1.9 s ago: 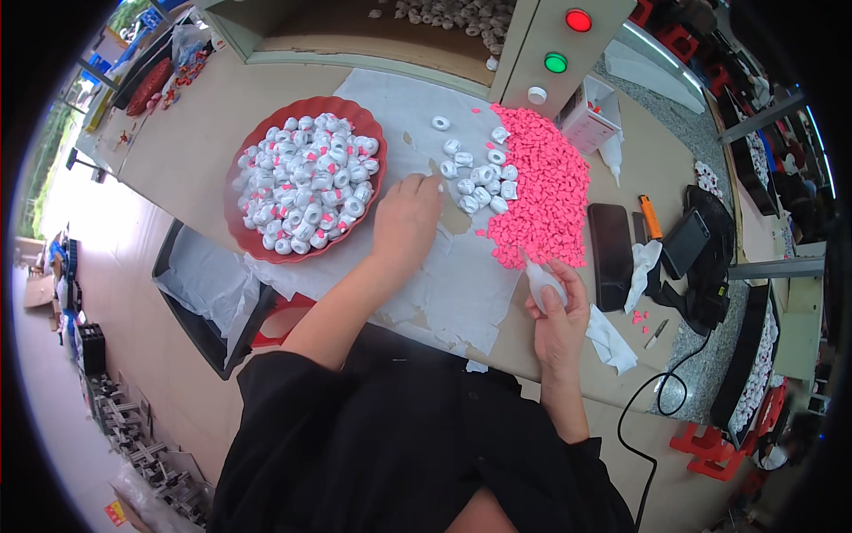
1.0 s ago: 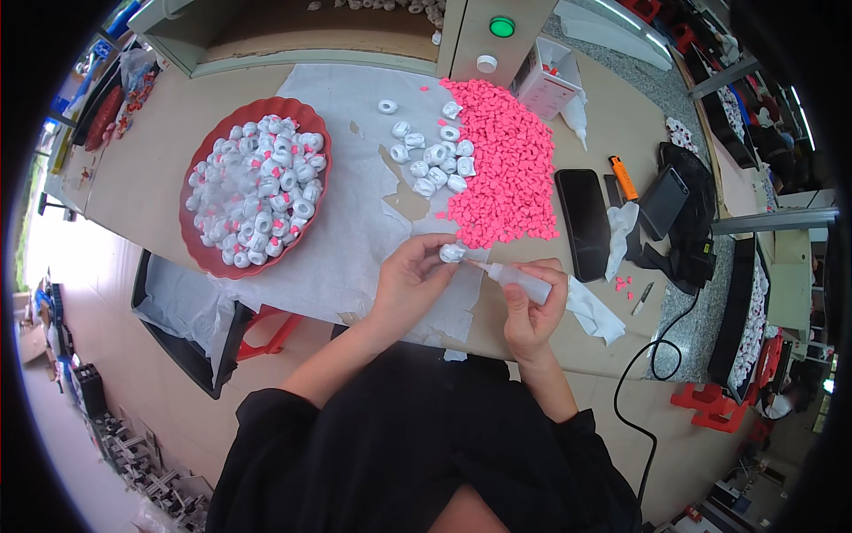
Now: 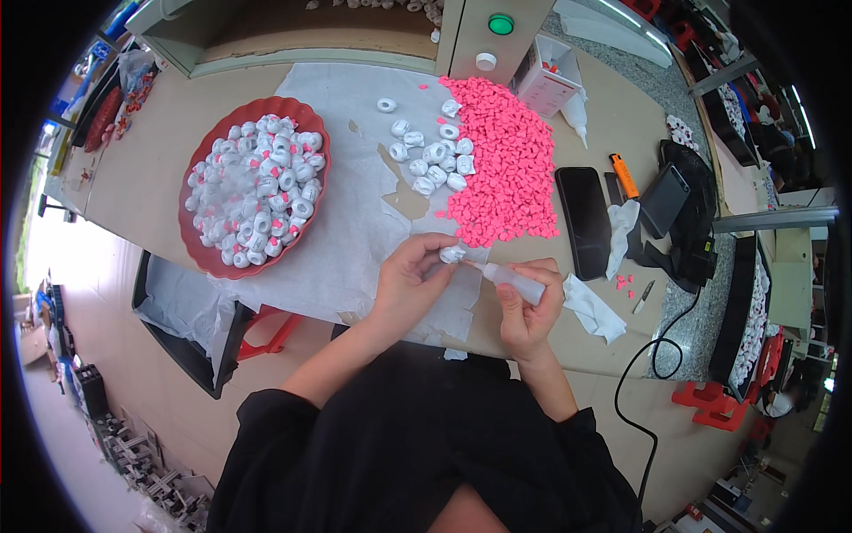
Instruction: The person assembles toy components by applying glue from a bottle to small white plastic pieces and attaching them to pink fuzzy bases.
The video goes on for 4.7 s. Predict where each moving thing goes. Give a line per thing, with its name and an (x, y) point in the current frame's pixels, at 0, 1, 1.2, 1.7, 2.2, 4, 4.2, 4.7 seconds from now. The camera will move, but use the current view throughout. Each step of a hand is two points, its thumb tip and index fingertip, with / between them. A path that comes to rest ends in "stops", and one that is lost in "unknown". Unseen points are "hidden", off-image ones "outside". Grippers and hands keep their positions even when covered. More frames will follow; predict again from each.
translucent glue bottle: hidden (510, 286) (511, 287) (513, 285) (511, 285) (559, 261) (547, 276) (566, 279)
left hand: (454, 269)/(455, 240) (455, 269)/(454, 242) (455, 269)/(454, 242) (453, 269)/(452, 242) (452, 271)/(455, 244) (467, 285)/(467, 261) stops

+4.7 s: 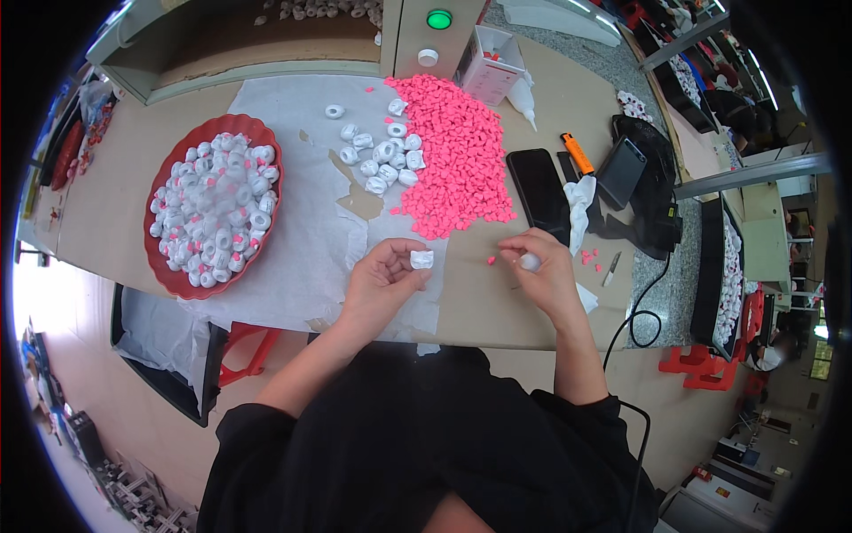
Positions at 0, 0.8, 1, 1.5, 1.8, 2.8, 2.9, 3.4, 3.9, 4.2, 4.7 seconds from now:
translucent glue bottle: (530, 261) (490, 270) (482, 273) (475, 272) (472, 274) (467, 289) (466, 287) (463, 292) (459, 293) (481, 266) (472, 256)
small white plastic piece: (422, 260) (428, 261) (428, 264) (426, 267) (424, 264) (427, 262) (425, 262) (424, 265) (422, 263) (262, 204) hidden
tiny pink piece: (491, 260) (444, 265) (436, 267) (434, 267) (433, 267) (432, 266) (431, 267) (429, 270) (427, 269) (271, 201) hidden
left hand: (428, 275)/(427, 250) (428, 271)/(434, 252) (428, 274)/(434, 255) (426, 277)/(435, 259) (427, 272)/(435, 256) (429, 271)/(441, 256) (429, 271)/(442, 255) (424, 273)/(439, 258) (422, 271)/(438, 256) (277, 215)/(266, 196) (379, 207)/(386, 185)
right hand: (516, 257)/(513, 246) (454, 266)/(453, 261) (447, 267)/(448, 263) (440, 267)/(443, 261) (440, 267)/(440, 258) (441, 275)/(442, 263) (440, 276)/(440, 264) (439, 280)/(442, 271) (438, 280)/(441, 268) (458, 269)/(471, 247) (476, 258)/(476, 240)

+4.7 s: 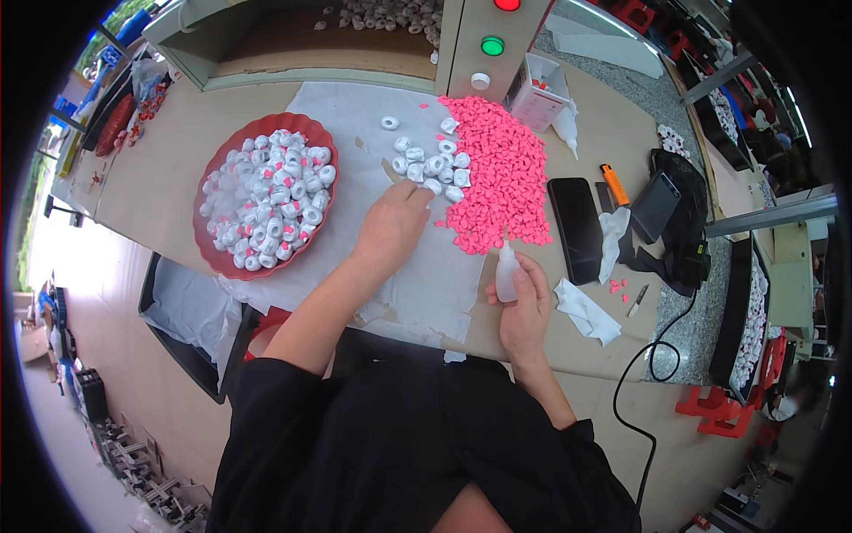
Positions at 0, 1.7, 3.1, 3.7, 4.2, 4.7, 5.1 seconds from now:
translucent glue bottle: (507, 273) (513, 283) (507, 290) (510, 290) (507, 291) (519, 288) (557, 268)
small white plastic piece: hidden (450, 263) (450, 263) (449, 263) (450, 264) (451, 264) (480, 325)
left hand: (426, 218)/(434, 198) (459, 280)/(457, 257) (457, 278)/(454, 258) (457, 278)/(455, 258) (458, 280)/(456, 259) (458, 280)/(456, 259) (475, 331)/(482, 315)
right hand: (511, 276)/(512, 259) (504, 289)/(519, 274) (492, 294)/(515, 280) (496, 293)/(517, 279) (494, 294)/(514, 280) (512, 290)/(531, 276) (546, 271)/(562, 253)

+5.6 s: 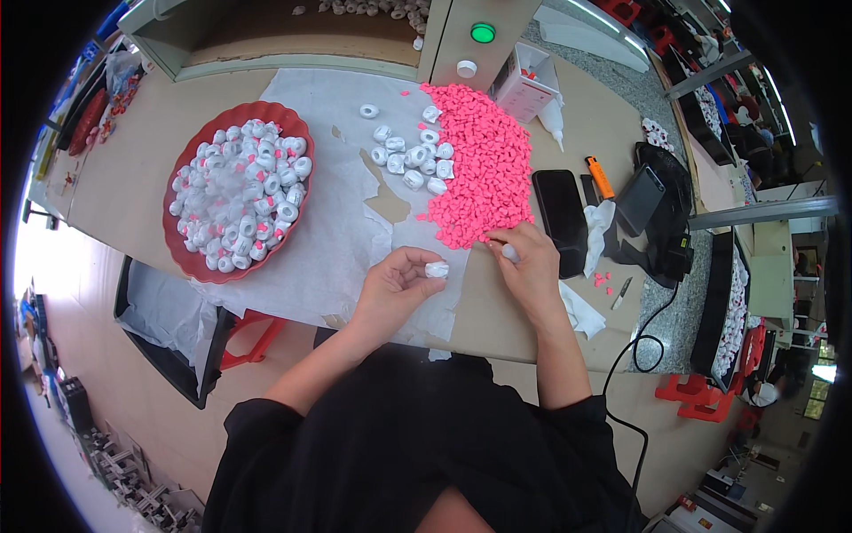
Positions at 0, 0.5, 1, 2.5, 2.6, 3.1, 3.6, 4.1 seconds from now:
translucent glue bottle: (510, 252) (506, 275) (490, 282) (474, 297) (474, 296) (482, 291) (481, 267) (480, 250)
tiny pink piece: hidden (465, 270) (448, 276) (441, 276) (442, 275) (438, 269) hidden hidden
left hand: (442, 286)/(440, 263) (441, 282)/(442, 257) (433, 276)/(445, 259) (437, 282)/(445, 266) (437, 282)/(444, 266) (430, 274)/(436, 257) (257, 169)/(250, 155) (162, 336)/(155, 330)
right hand: (501, 244)/(501, 240) (473, 274)/(473, 269) (457, 279)/(459, 271) (450, 286)/(451, 276) (450, 286)/(452, 275) (456, 284)/(458, 269) (471, 272)/(478, 254) (455, 250)/(459, 234)

